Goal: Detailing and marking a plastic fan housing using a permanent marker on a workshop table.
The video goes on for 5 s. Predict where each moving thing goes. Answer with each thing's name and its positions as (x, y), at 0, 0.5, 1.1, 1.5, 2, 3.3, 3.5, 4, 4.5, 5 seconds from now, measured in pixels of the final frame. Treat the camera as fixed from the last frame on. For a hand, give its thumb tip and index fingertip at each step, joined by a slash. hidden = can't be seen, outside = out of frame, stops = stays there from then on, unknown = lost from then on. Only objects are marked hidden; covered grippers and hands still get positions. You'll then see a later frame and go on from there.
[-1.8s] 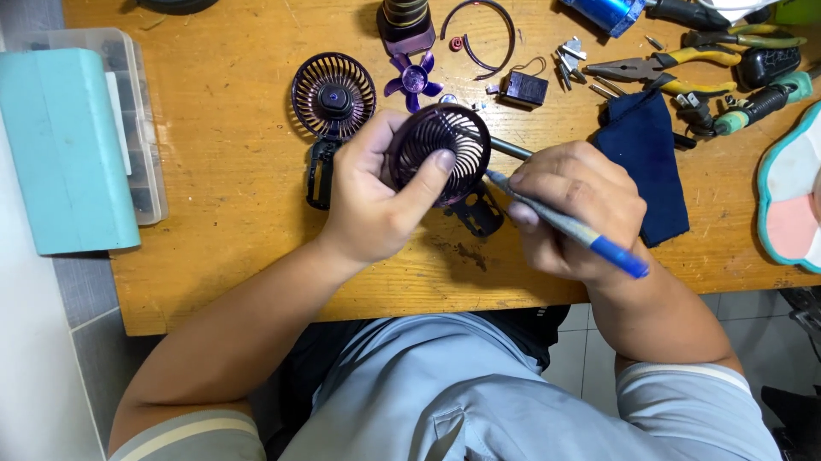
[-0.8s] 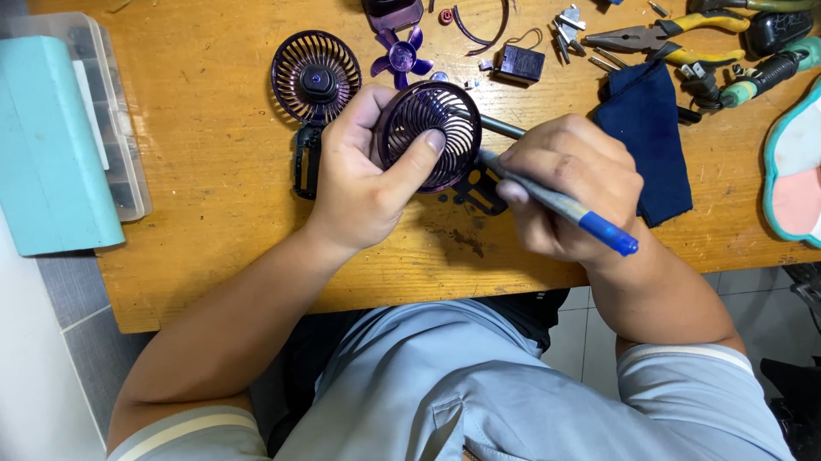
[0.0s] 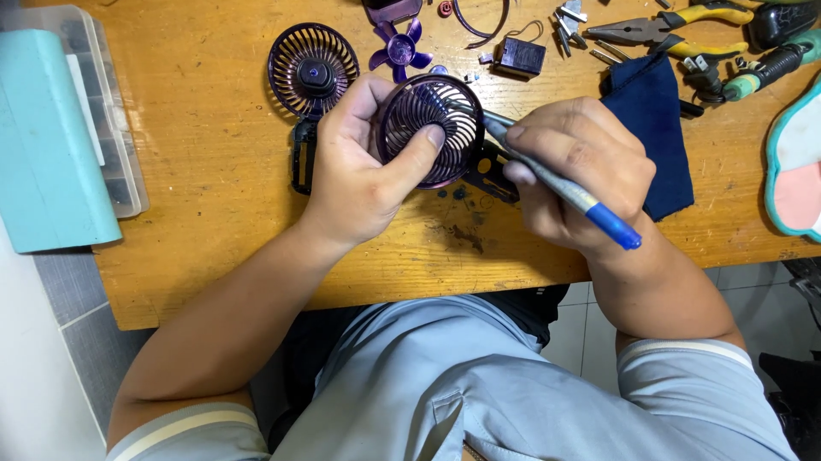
dark purple fan housing with spiral grille and handle: (445, 138) (444, 127) (442, 128) (451, 131) (449, 133) (444, 117) (445, 116) (435, 115) (440, 108) (441, 109)
silver and blue permanent marker: (562, 186) (558, 197) (550, 202) (547, 196) (554, 192) (543, 195) (539, 196) (542, 186) (545, 174) (538, 180)
left hand: (438, 130)/(414, 122) (433, 126)/(400, 123) (431, 127)/(391, 132) (445, 151)/(404, 151) (445, 149)/(406, 146) (428, 125)/(384, 136) (432, 127)/(385, 138) (423, 121)/(405, 76) (426, 117)/(413, 109) (431, 123)/(412, 117)
right hand: (511, 158)/(509, 140) (502, 182)/(498, 168) (492, 181)/(492, 173) (496, 175)/(493, 165) (503, 167)/(507, 143) (490, 182)/(487, 163) (488, 177)/(483, 165) (492, 171)/(490, 159) (495, 156)/(495, 144) (493, 160)/(487, 155)

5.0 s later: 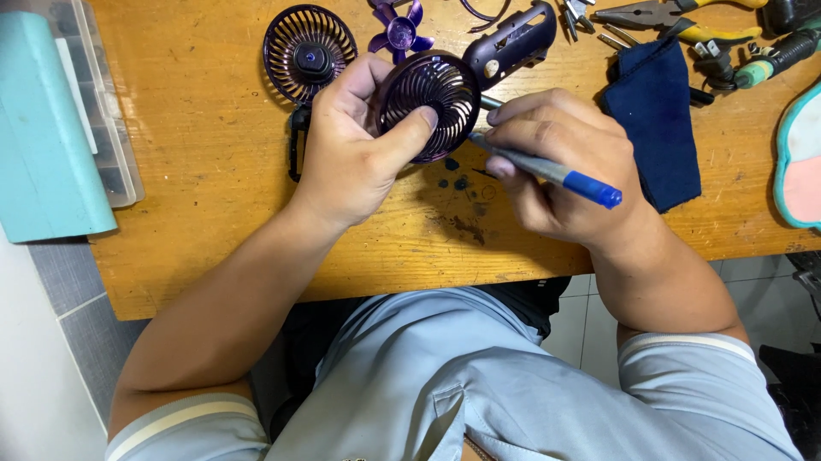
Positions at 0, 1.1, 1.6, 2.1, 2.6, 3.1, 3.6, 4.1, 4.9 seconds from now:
dark purple fan housing with spiral grille and handle: (444, 95) (439, 100) (441, 99) (437, 95) (435, 91) (437, 95) (440, 97) (447, 109) (451, 132)
silver and blue permanent marker: (544, 169) (551, 158) (535, 165) (546, 165) (544, 175) (573, 148) (570, 147) (578, 148) (576, 157)
left hand: (433, 110)/(413, 104) (432, 120)/(405, 104) (432, 118)/(413, 96) (428, 115)/(413, 86) (424, 110)/(414, 74) (429, 112)/(419, 77) (432, 114)/(409, 98) (443, 133)/(438, 74) (454, 149)/(465, 127)
right hand: (497, 148)/(491, 143) (502, 150)/(495, 141) (482, 167)/(479, 152) (491, 160)/(488, 147) (491, 167)/(485, 151) (516, 130)/(515, 113) (517, 127)/(516, 110) (521, 128)/(515, 115) (517, 136)/(511, 125)

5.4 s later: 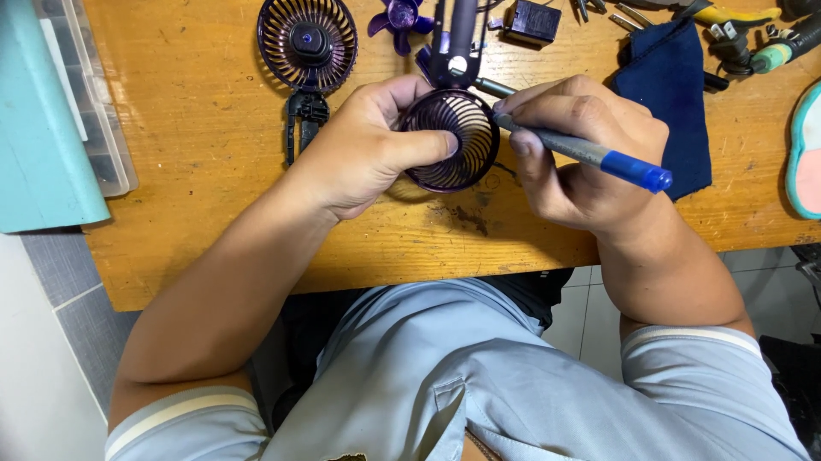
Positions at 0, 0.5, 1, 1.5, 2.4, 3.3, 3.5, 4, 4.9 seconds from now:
dark purple fan housing with spiral grille and handle: (450, 120) (430, 99) (425, 93) (427, 92) (425, 91) (426, 88) (427, 88) (426, 85) (413, 77)
silver and blue permanent marker: (580, 150) (581, 151) (591, 143) (588, 147) (564, 155) (558, 158) (559, 155) (585, 154) (555, 175)
left hand: (458, 144)/(467, 98) (443, 118)/(440, 79) (439, 110)/(439, 73) (444, 107)/(442, 76) (445, 103)/(446, 92) (446, 97)/(448, 91) (451, 101)/(450, 99) (441, 101)/(434, 62) (429, 85)/(426, 62)
right hand: (519, 128)/(516, 116) (522, 131)/(516, 113) (528, 129)/(523, 113) (528, 129)/(521, 117) (512, 129)/(505, 108) (508, 135)/(502, 132) (510, 129)/(505, 123) (527, 134)/(523, 109) (495, 165)/(492, 141)

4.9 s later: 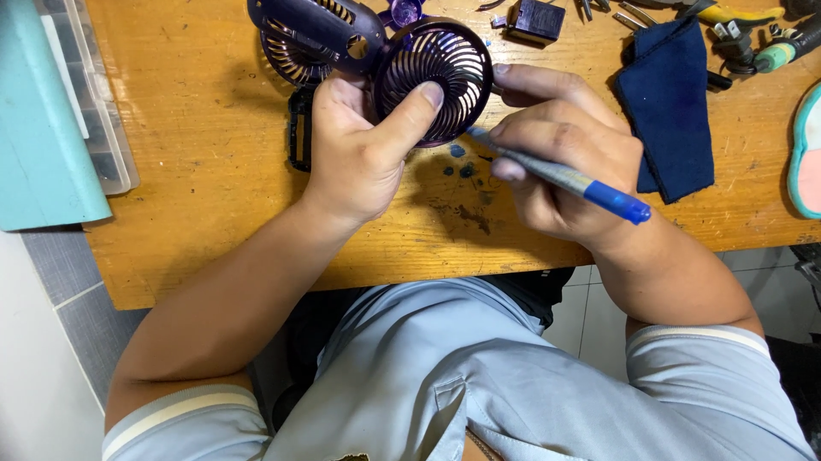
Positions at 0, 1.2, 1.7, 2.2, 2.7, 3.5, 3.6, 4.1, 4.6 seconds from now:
dark purple fan housing with spiral grille and handle: (416, 74) (423, 89) (423, 79) (424, 84) (433, 83) (451, 58) (448, 60) (448, 67) (430, 3)
silver and blue permanent marker: (559, 173) (575, 152) (573, 153) (585, 147) (622, 115) (677, 70) (675, 66) (669, 59) (589, 87)
left hand: (432, 83)/(429, 59) (449, 106)/(450, 103) (444, 92)/(449, 106) (445, 95)/(446, 77) (451, 100)/(440, 78) (425, 80)/(417, 48) (428, 79)/(418, 64) (424, 72)/outside (474, 119)/(482, 77)
right hand: (499, 163)/(496, 139) (520, 140)/(515, 123) (516, 137)/(514, 123) (529, 129)/(524, 110) (577, 96)/(565, 66) (621, 58)/(664, 30) (617, 64)/(658, 30) (604, 54)/(642, 8) (539, 87)/(564, 54)

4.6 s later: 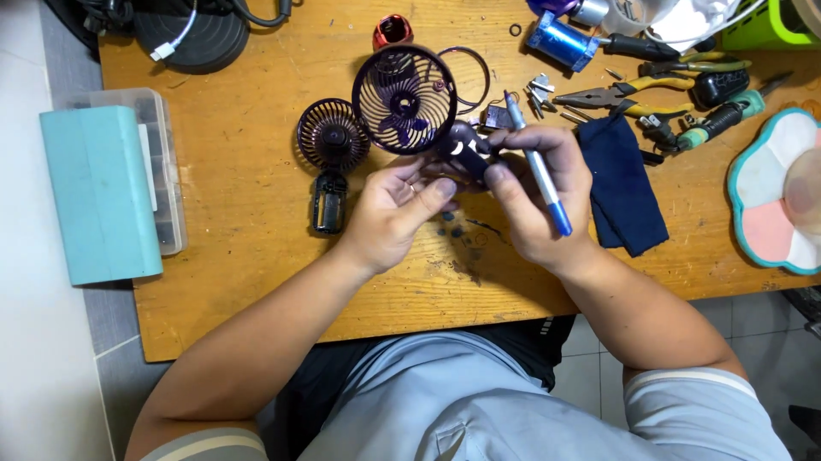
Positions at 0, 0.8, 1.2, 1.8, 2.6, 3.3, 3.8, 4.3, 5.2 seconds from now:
dark purple fan housing with spiral grille and handle: (417, 111) (418, 102) (450, 107) (418, 78) (460, 86) (453, 96) (421, 99) (436, 106) (420, 104)
silver and blue permanent marker: (538, 164) (590, 183) (605, 171) (522, 181) (533, 190) (555, 188) (580, 187) (573, 180) (571, 191)
left hand: (454, 189)/(459, 159) (431, 159)/(441, 163) (428, 163)/(443, 175) (404, 149)/(421, 129) (411, 145)/(441, 160) (433, 165)/(455, 159) (445, 167)/(442, 155) (445, 175)/(443, 166) (434, 165)/(420, 164)
right hand: (500, 165)/(517, 142) (552, 174)/(545, 135) (572, 163)/(565, 141) (480, 174)/(478, 159) (498, 187)/(496, 172) (517, 184)/(513, 170) (553, 183)/(543, 171) (542, 172)/(538, 160) (559, 193)/(542, 175)

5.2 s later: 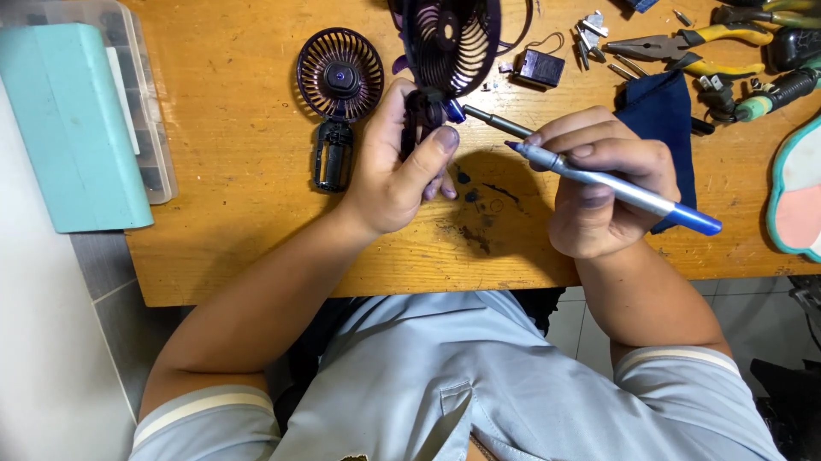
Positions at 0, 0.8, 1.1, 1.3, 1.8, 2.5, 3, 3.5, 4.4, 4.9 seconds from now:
dark purple fan housing with spiral grille and handle: (445, 54) (475, 73) (498, 83) (481, 52) (450, 50) (357, 30) (453, 64) (464, 68) (469, 68) (471, 68)
silver and blue permanent marker: (612, 186) (615, 166) (612, 178) (593, 171) (552, 170) (624, 145) (577, 165) stops
left hand: (454, 133)/(437, 127) (467, 138)/(470, 135) (479, 153)/(459, 129) (435, 116)/(465, 98) (414, 102)/(473, 98) (376, 87)/(404, 63) (438, 123)/(429, 160) (444, 125)/(464, 146) (444, 128)/(461, 150) (445, 128)/(456, 157)
right hand: (599, 188)/(580, 159) (593, 158)/(597, 141) (587, 172)/(590, 151) (566, 166)/(571, 147) (517, 167)/(523, 147) (606, 141)/(606, 116) (541, 162)/(537, 139) stops

